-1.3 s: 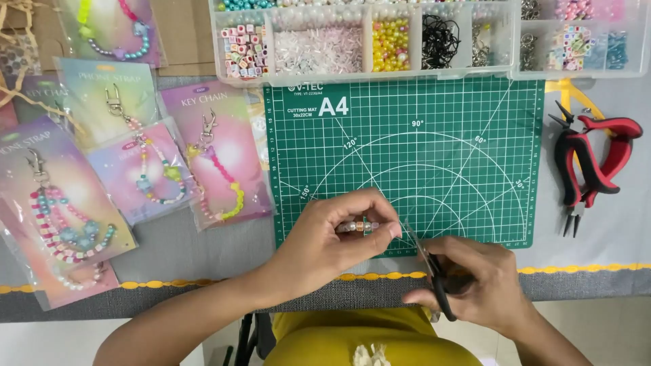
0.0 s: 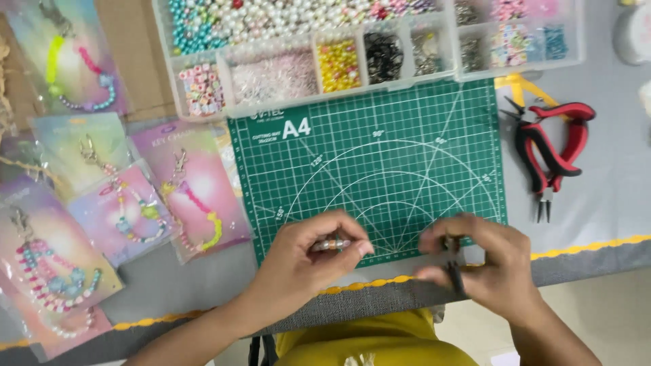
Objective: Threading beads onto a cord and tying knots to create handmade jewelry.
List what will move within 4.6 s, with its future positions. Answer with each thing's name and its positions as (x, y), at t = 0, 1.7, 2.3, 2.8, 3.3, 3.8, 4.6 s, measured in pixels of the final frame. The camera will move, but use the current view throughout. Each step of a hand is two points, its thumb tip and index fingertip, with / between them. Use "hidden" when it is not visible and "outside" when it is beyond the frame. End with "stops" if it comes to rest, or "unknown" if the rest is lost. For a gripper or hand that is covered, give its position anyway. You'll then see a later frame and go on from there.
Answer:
black-handled scissors: (452, 259) (427, 161) stops
beaded strand with pearls and letter beads: (332, 244) hidden hidden hidden (320, 231) (321, 233) (340, 225)
red and black wire cutters: (535, 116) (617, 150) (586, 154) stops
left hand: (368, 248)/(367, 256) (314, 243)/(323, 239) (334, 238)/(340, 241) (340, 239)/(345, 244) (341, 240)/(346, 246) (340, 240)/(345, 247) (369, 228)/(374, 233)
right hand: (418, 281)/(431, 239) (615, 179)/(619, 159) (571, 105)/(568, 104) (580, 102)/(586, 97) (572, 97)/(568, 98) (563, 105)/(566, 96) (392, 187)/(398, 185)

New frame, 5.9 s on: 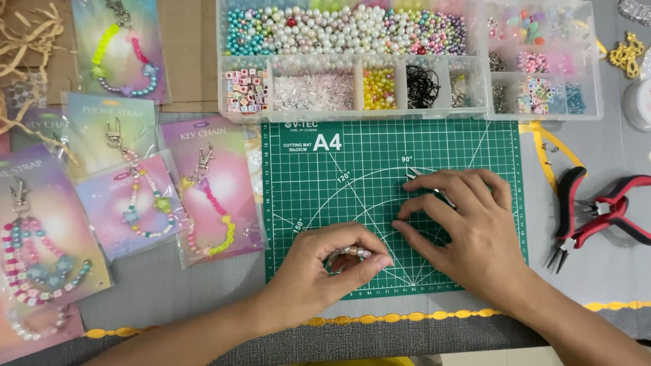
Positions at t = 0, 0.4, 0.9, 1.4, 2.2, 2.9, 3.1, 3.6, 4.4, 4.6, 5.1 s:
tiny silver bead tip: (393, 223) (395, 220) (401, 258) (397, 261) (395, 263) (398, 262) (398, 263) (396, 265) (389, 259) (394, 264) (394, 269)
right hand: (395, 218)/(404, 214) (401, 219)/(403, 211) (406, 249)/(400, 246) (405, 254)/(397, 253) (402, 258)/(394, 253) (405, 253)/(398, 252) (405, 256)/(398, 254) (401, 259)/(395, 254) (405, 254)/(406, 247) (404, 267)/(413, 258) (400, 274)/(416, 261)

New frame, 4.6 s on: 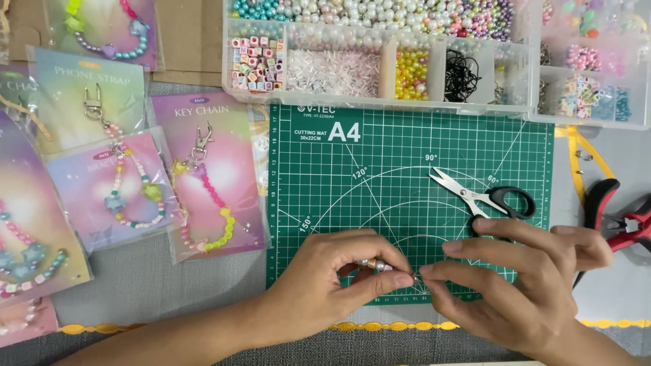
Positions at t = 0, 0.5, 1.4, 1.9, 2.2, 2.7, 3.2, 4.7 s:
beaded strand with pearls and letter beads: (374, 264) (376, 266) (377, 268) (377, 268) (377, 269) (379, 270) (369, 269) (377, 285)
tiny silver bead tip: (417, 277) (415, 281) hidden hidden (415, 281) (415, 280) (415, 279) (415, 291)
left hand: (409, 280)/(410, 280) (412, 281)/(409, 281) (409, 285)/(414, 284) (403, 280)/(415, 280) (404, 283)/(417, 277) (407, 289)/(415, 278) (400, 274)/(415, 276) (409, 303)/(407, 290)
right hand: (424, 277)/(437, 269) (418, 284)/(438, 272) (417, 292)/(425, 272) (414, 285)/(429, 279) (421, 285)/(437, 275) (416, 287)/(431, 278) (423, 273)/(431, 269) (422, 290)/(433, 278)

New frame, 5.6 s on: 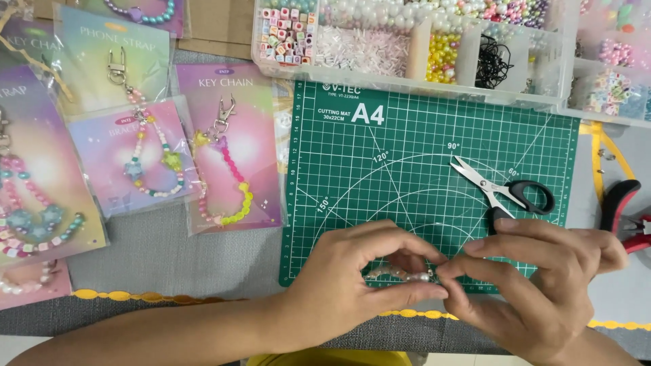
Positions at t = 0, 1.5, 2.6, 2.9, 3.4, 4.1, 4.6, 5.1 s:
beaded strand with pearls and letter beads: (401, 274) (402, 283) (419, 281) (423, 282) (430, 285) (433, 274) (428, 270) (428, 277)
left hand: (438, 295)/(442, 262) (435, 291)/(439, 276) (426, 284)/(427, 277) (425, 282)/(426, 275) (429, 287)/(434, 277) (430, 280)/(435, 274) (426, 280)/(432, 268) (429, 285)/(431, 277)
right hand: (440, 274)/(458, 261) (438, 274)/(458, 266) (438, 297)/(471, 280) (435, 300)/(476, 286) (436, 284)/(457, 275) (450, 263)/(459, 261) (454, 276)/(454, 254) (434, 293)/(441, 260)

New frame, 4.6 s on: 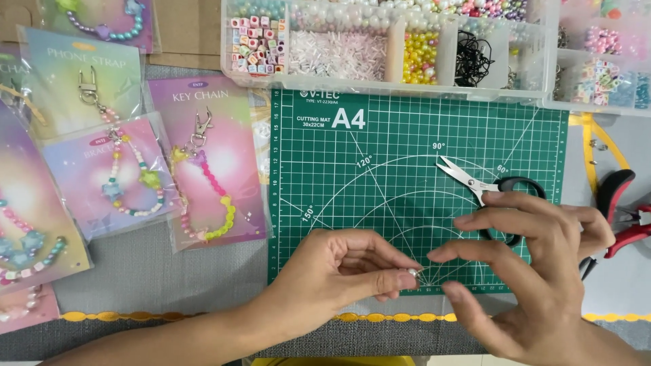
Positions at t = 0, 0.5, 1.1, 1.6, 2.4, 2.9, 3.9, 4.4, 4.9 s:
beaded strand with pearls and letter beads: (412, 273) (412, 279) (412, 280) (384, 272) (384, 273) (383, 280) (390, 288) (388, 294) hidden
tiny silver bead tip: (419, 271) (421, 277) (422, 282) (425, 281) (424, 281) (423, 287) (432, 294) hidden hidden
left hand: (409, 284)/(417, 270) (412, 290)/(415, 280) (411, 288)/(418, 278) (411, 282)/(422, 275) (411, 284)/(421, 277) (412, 287)/(429, 283) (421, 301)/(432, 291) (427, 309)/(431, 295) (421, 302)/(419, 296)
right hand: (439, 278)/(438, 255) (420, 295)/(426, 261) (432, 286)/(438, 271) (443, 290)/(446, 278) (430, 282)/(441, 277) (436, 284)/(447, 287) (450, 292)/(462, 291) (441, 297)/(457, 291) (437, 302)/(450, 292)

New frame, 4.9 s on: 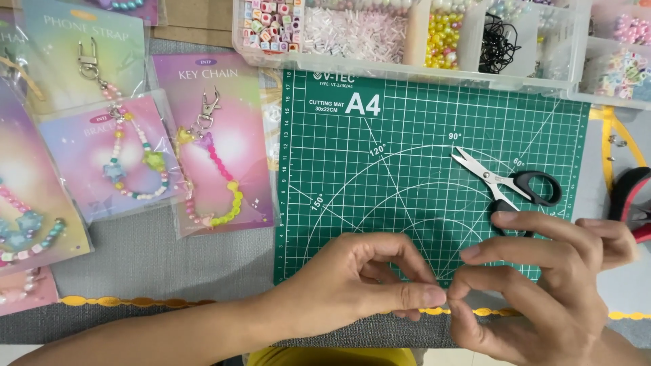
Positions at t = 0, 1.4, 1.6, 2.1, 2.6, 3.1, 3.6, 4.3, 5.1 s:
beaded strand with pearls and letter beads: hidden (412, 283) (412, 284) (415, 285) (435, 307) (447, 311) (443, 311) (423, 304) (425, 306)
tiny silver bead tip: hidden (450, 297) (449, 299) (451, 305) (454, 312) hidden hidden (442, 308) (443, 310)
left hand: (438, 301)/(433, 293) (452, 313)/(446, 283) (450, 307)/(444, 292) (450, 309)/(450, 293) (442, 320)/(446, 305) (444, 318)/(445, 301) (434, 310)/(436, 306) (436, 320)/(439, 301) (455, 326)/(444, 303)
right hand: (451, 300)/(463, 289) (466, 289)/(467, 295) (466, 295)/(465, 296) (459, 301)/(466, 301) (461, 312)/(469, 315) (461, 318)/(467, 311) (451, 318)/(461, 304) (460, 301)/(459, 302) (457, 304)/(461, 307)

